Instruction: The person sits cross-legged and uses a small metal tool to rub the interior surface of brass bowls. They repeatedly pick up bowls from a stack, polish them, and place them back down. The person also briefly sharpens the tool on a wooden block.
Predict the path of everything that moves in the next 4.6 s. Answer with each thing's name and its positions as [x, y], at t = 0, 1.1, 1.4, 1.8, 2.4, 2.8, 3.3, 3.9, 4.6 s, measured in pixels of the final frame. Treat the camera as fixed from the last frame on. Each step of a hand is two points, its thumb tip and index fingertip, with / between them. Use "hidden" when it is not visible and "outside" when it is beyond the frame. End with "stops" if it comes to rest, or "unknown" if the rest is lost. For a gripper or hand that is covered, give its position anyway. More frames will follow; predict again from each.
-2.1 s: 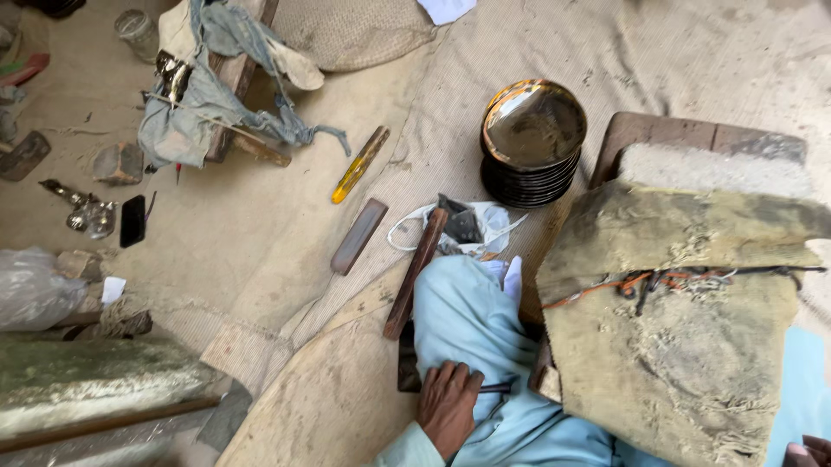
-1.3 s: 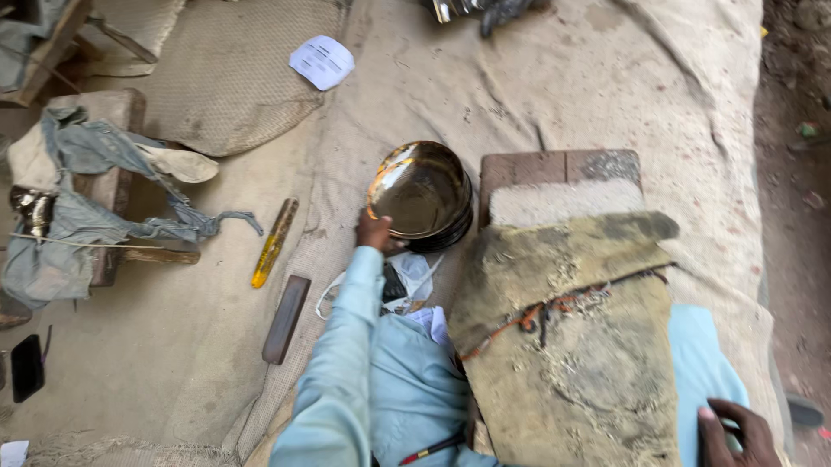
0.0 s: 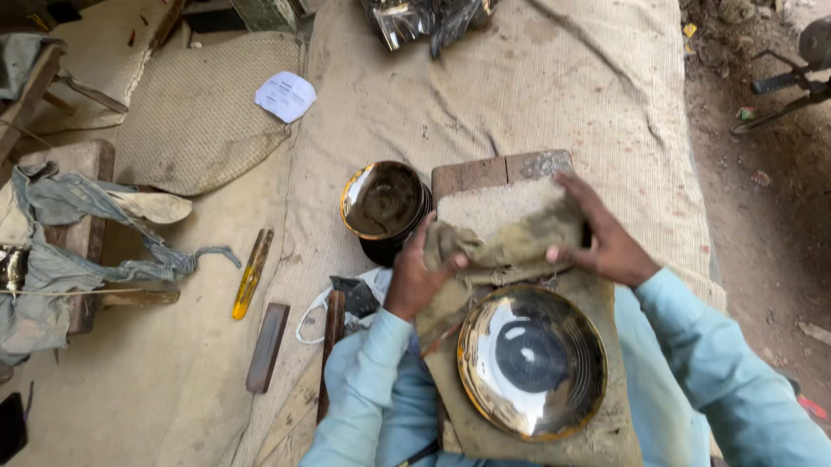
worn olive cloth: [526, 305] [529, 292] [529, 291] [514, 292] [530, 297] [519, 304] [526, 257] stops
left hand: [454, 254]/[425, 212] [430, 236]/[417, 232] [427, 242]/[402, 230] [469, 381]/[445, 371] [432, 391]/[420, 373] [430, 402]/[422, 375] [268, 398]/[269, 390] [153, 402]/[163, 398] outside
right hand: [554, 244]/[561, 182] [606, 170]/[609, 161] [606, 158]/[604, 138] [632, 353]/[627, 321] [640, 407]/[640, 378] [588, 408]/[584, 391] [608, 320]/[632, 297] [601, 319]/[613, 311] [625, 307]/[647, 293]

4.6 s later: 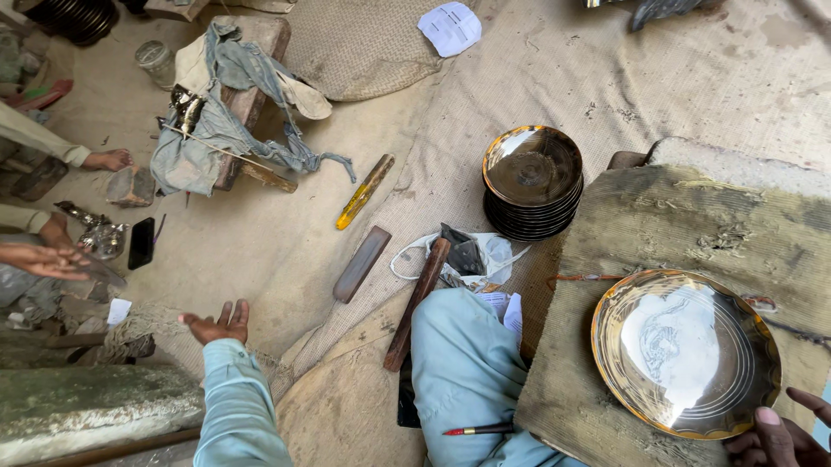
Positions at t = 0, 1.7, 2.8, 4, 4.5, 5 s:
shiny brass bowl: [686, 354] [686, 354] [680, 363] [717, 401] [717, 401] [722, 396]
black metal dividers: hidden hidden [792, 450] [749, 406] [719, 408] [741, 391]
left hand: [173, 314]/[206, 316] [412, 317]/[416, 305] [624, 357]/[594, 292] [533, 355]/[528, 327] [544, 333]/[542, 302] [688, 419]/[698, 359]
right hand: [757, 397]/[786, 395] [734, 402]/[741, 383] outside/[803, 442] [796, 449]/[741, 391] [764, 427]/[730, 391] [775, 409]/[768, 380]

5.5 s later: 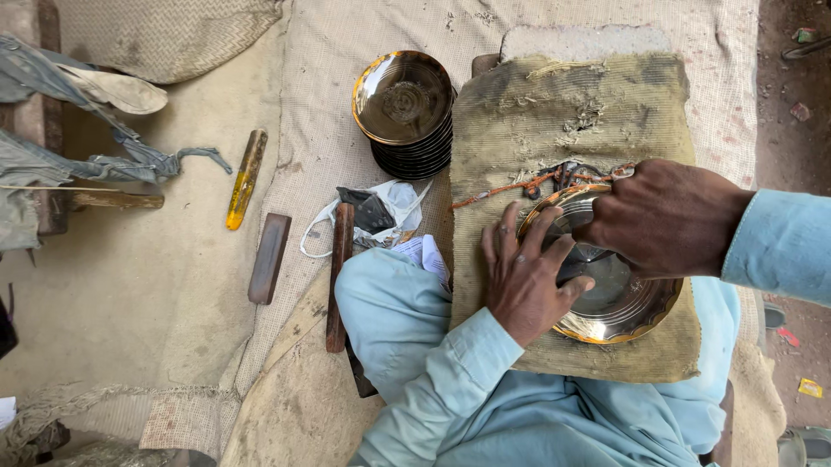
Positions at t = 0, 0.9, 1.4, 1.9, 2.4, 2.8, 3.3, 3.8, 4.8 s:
shiny brass bowl: [600, 263] [592, 263] [592, 263] [587, 239] [562, 242] [600, 272] stops
black metal dividers: [597, 257] [580, 263] [574, 252] hidden hidden hidden hidden hidden hidden
left hand: [586, 287]/[567, 244] [237, 256]/[251, 234] [231, 268]/[255, 238] [519, 248]/[497, 217] [539, 243]/[492, 199] [541, 266]/[547, 218] [554, 272]/[583, 254] [575, 278]/[583, 251] [591, 276]/[590, 266]
right hand: [624, 254]/[619, 228] [602, 257]/[599, 234] [605, 253]/[597, 230] [605, 226]/[581, 209] [604, 238]/[588, 220] [623, 262]/[613, 239] [631, 277]/[636, 248] [645, 264]/[647, 240] [638, 275]/[644, 246]

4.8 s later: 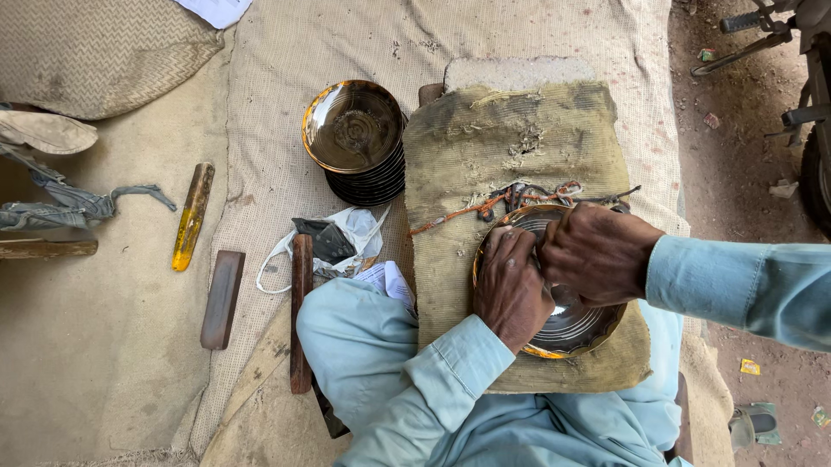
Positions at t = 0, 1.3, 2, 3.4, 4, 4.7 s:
shiny brass bowl: [551, 282] [552, 291] [552, 291] [543, 307] [548, 305] [562, 299]
black metal dividers: hidden hidden [702, 290] [634, 292] [622, 327] [739, 384]
dark rectangular stone slab: outside outside [130, 391] [559, 147] stops
left hand: [536, 284]/[534, 274] [125, 413]/[153, 377] [124, 380]/[105, 415] [478, 293]/[471, 274] [512, 341]/[501, 286] [543, 331]/[514, 268]
right hand: [577, 279]/[579, 252] [591, 257]/[562, 238] [680, 306]/[713, 277] [612, 299]/[599, 285] [647, 364]/[618, 313] [725, 403]/[740, 380]

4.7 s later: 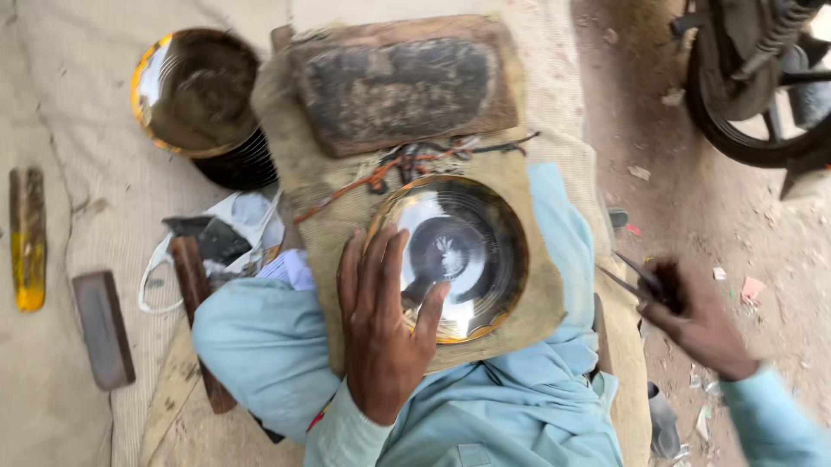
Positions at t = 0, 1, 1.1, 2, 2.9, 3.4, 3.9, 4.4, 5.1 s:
black metal dividers: [639, 282] [685, 273] [665, 315] [521, 301] [544, 298] [620, 311] [647, 290] [644, 289] [641, 270]
long tapered wooden sharpening block: hidden [659, 283] [653, 314] [430, 272] [430, 279] [462, 317] [455, 312] stops
left hand: [443, 290]/[398, 231] [463, 371]/[445, 325] [435, 381]/[424, 364] [383, 218]/[411, 214] [384, 227]/[412, 221] [402, 271]/[440, 247] [401, 279]/[432, 255] [401, 283]/[426, 249] [401, 282]/[422, 247]
right hand: [627, 302]/[640, 277] [621, 303]/[587, 245] [601, 322]/[582, 256] [513, 336]/[500, 266] [542, 326]/[525, 278] [721, 288]/[604, 323] [609, 262]/[599, 294] [587, 267]/[585, 310] [585, 252]/[580, 289]

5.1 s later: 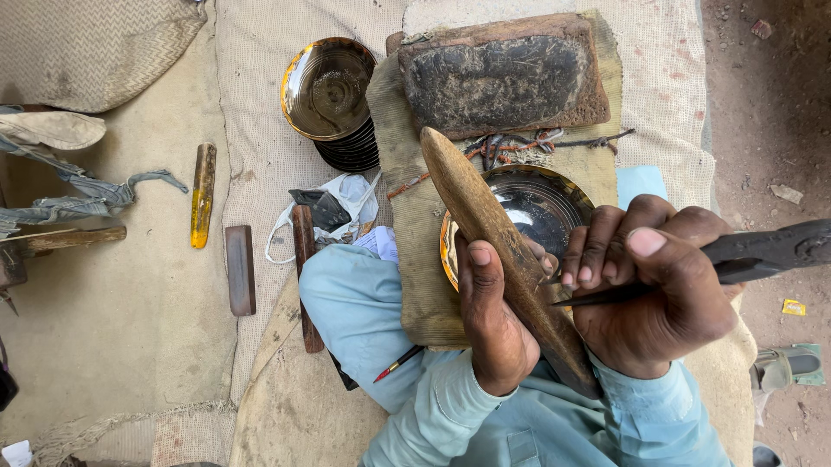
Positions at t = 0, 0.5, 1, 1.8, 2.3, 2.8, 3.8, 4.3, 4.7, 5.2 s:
shiny brass bowl: [523, 237] [523, 237] [523, 237] [514, 234] [514, 233] [505, 234] [525, 239] [519, 234] [520, 232] [259, 323]
black metal dividers: [721, 262] [722, 241] [656, 243] [604, 256] [597, 252] [510, 233] [526, 232] [528, 230] [536, 238] [558, 227]
long tapered wooden sharpening block: [512, 262] [286, 381] [323, 410] [301, 391] stops
left hand: [474, 249]/[499, 225] [261, 360]/[273, 354] [315, 379]/[276, 401] [569, 324]/[541, 249] [568, 324]/[542, 247] [467, 196]/[462, 176] [463, 227]/[456, 235] [460, 253]/[451, 276] [466, 225]/[464, 243] [272, 369]/[252, 362]
right hand: [658, 237]/[650, 276] [702, 199]/[693, 221] [674, 246]/[674, 237] [606, 281]/[598, 245] [599, 283]/[586, 249] [571, 230]/[575, 220] [544, 231]/[554, 215] [548, 236]/[564, 213] [550, 239]/[571, 232] [549, 247]/[564, 249]

